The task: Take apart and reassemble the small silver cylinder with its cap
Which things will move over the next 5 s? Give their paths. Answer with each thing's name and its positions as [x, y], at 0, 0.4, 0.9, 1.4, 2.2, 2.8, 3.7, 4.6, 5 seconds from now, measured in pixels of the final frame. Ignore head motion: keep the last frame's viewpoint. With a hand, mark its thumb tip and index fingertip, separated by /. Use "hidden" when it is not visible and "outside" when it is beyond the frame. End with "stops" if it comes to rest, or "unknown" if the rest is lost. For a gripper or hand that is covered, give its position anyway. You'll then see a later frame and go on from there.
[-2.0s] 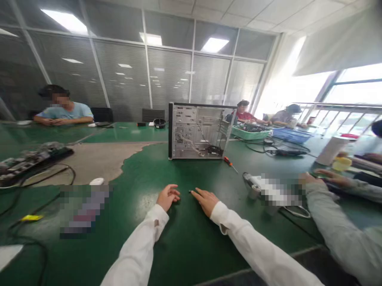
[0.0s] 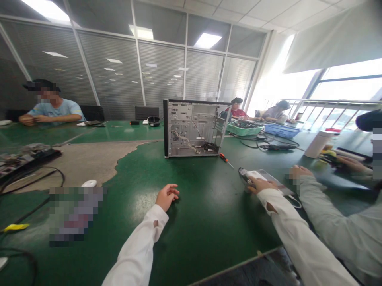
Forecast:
small silver cylinder: [251, 185] [249, 183] [189, 190] [176, 188] [176, 189] [176, 188] [178, 186] [177, 188] [178, 185]
small dark cap: hidden hidden [189, 186] [176, 184] [176, 185] [176, 185] hidden hidden hidden
left hand: [173, 196]/[177, 187] [173, 196]/[177, 187] [174, 199]/[178, 186] [176, 196]/[177, 185] [177, 195]/[176, 186] [177, 194]/[175, 185] [176, 186]/[174, 183] [175, 188]/[176, 184] [180, 190]/[178, 183]
right hand: [250, 187]/[248, 180] [249, 185]/[246, 181] [190, 194]/[187, 181] [180, 194]/[176, 180] [181, 193]/[175, 183] [180, 192]/[175, 182] [178, 198]/[180, 180] [179, 187]/[177, 187] [182, 184]/[178, 189]

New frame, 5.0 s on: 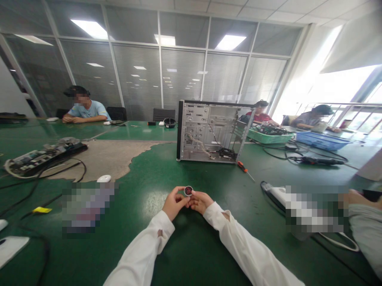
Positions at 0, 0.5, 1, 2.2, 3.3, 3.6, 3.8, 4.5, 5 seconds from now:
left hand: [190, 198]/[188, 190] [190, 198]/[187, 191] [189, 195]/[188, 190] [184, 192]/[187, 189] [189, 197]/[188, 190] [188, 199]/[187, 191] [186, 198]/[183, 188] [187, 199]/[188, 191] [190, 202]/[191, 193]
right hand: [192, 191]/[188, 196] [192, 191]/[188, 198] [193, 189]/[190, 196] [197, 186]/[191, 193] [190, 207]/[188, 186] [190, 207]/[186, 188] [190, 205]/[188, 186] [191, 200]/[186, 194] [192, 197]/[188, 191]

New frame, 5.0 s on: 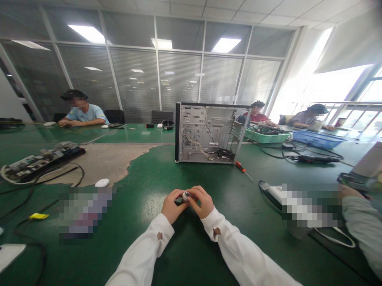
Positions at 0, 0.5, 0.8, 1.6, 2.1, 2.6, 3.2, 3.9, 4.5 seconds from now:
small silver cylinder: [184, 198] [186, 200] [185, 198] [179, 195] [179, 195] [180, 195] [180, 195] [194, 200] [280, 207]
small dark cap: [187, 194] [188, 195] [193, 190] [198, 197] stops
left hand: [188, 203]/[189, 195] [190, 207]/[192, 196] [189, 206]/[189, 195] [177, 202]/[180, 188] [177, 202]/[181, 190] [177, 202]/[181, 190] [177, 202]/[181, 191] [187, 206]/[191, 198] [186, 202]/[189, 196]
right hand: [191, 198]/[186, 192] [191, 198]/[188, 197] [196, 193]/[193, 191] [211, 199]/[203, 194] [210, 199]/[203, 195] [208, 200]/[200, 194] [207, 200]/[200, 194] [194, 208]/[191, 196] [279, 209]/[279, 204]

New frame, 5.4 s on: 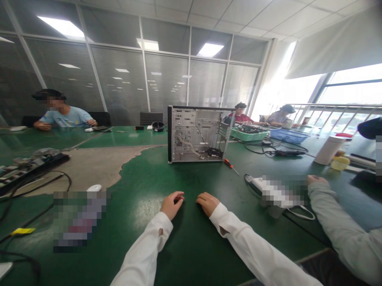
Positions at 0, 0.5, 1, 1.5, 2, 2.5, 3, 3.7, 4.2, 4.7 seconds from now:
small silver cylinder: [275, 210] [275, 210] [278, 201] [280, 205] [205, 202] [185, 193] [188, 195] [186, 194] [181, 193] [181, 191]
small dark cap: [197, 202] [271, 190] [249, 192] [226, 195] [204, 197] [185, 188] [184, 190] hidden hidden hidden
left hand: [183, 200]/[185, 194] [183, 200]/[185, 194] [183, 200]/[185, 194] [183, 200]/[185, 194] [181, 204]/[185, 194] [185, 204]/[183, 193] [181, 206]/[183, 193] [185, 196]/[185, 194] [178, 191]/[177, 186] [177, 192]/[177, 185]
right hand: [201, 201]/[196, 204] [271, 191]/[272, 189] [271, 193]/[270, 193] [273, 207]/[279, 198] [203, 208]/[201, 188] [190, 205]/[186, 189] [189, 204]/[184, 187] [184, 208]/[182, 185] [179, 206]/[182, 187] [180, 190]/[181, 189]

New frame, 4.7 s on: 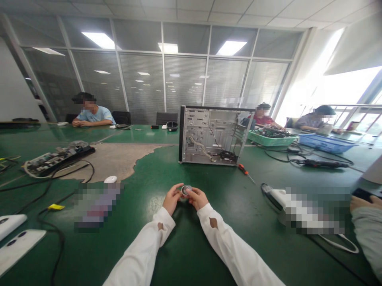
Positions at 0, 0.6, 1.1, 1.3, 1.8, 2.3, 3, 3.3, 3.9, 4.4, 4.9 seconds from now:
small dark cap: hidden hidden hidden hidden hidden hidden [188, 190] [184, 191] [188, 192] [189, 193] [196, 186]
left hand: [183, 192]/[184, 185] [188, 196]/[187, 188] [188, 194]/[188, 191] [186, 192]/[189, 192] [183, 190]/[188, 191] [183, 189]/[187, 192] [189, 201]/[187, 191] [186, 199]/[184, 190] [190, 204]/[189, 192] stops
right hand: [186, 190]/[188, 189] [195, 186]/[185, 199] [194, 189]/[186, 201] [194, 189]/[186, 200] [196, 186]/[185, 196] [185, 200]/[194, 187] [191, 204]/[192, 181] [192, 203]/[190, 183] [195, 197]/[190, 189] [193, 195]/[188, 192] [198, 189]/[196, 187]

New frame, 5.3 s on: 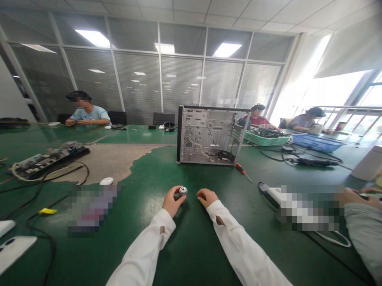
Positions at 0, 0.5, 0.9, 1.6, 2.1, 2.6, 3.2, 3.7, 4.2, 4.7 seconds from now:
small silver cylinder: [182, 193] [182, 193] [183, 194] [183, 194] [183, 193] [186, 196] [233, 221] [303, 234] [303, 234] hidden
right hand: [200, 198]/[198, 196] [204, 199]/[197, 193] [204, 200]/[197, 194] [204, 199]/[198, 193] [202, 198]/[195, 191] [187, 205]/[189, 188] [230, 228]/[231, 217] [293, 235]/[301, 217] [199, 201]/[193, 197] [272, 219]/[268, 212]

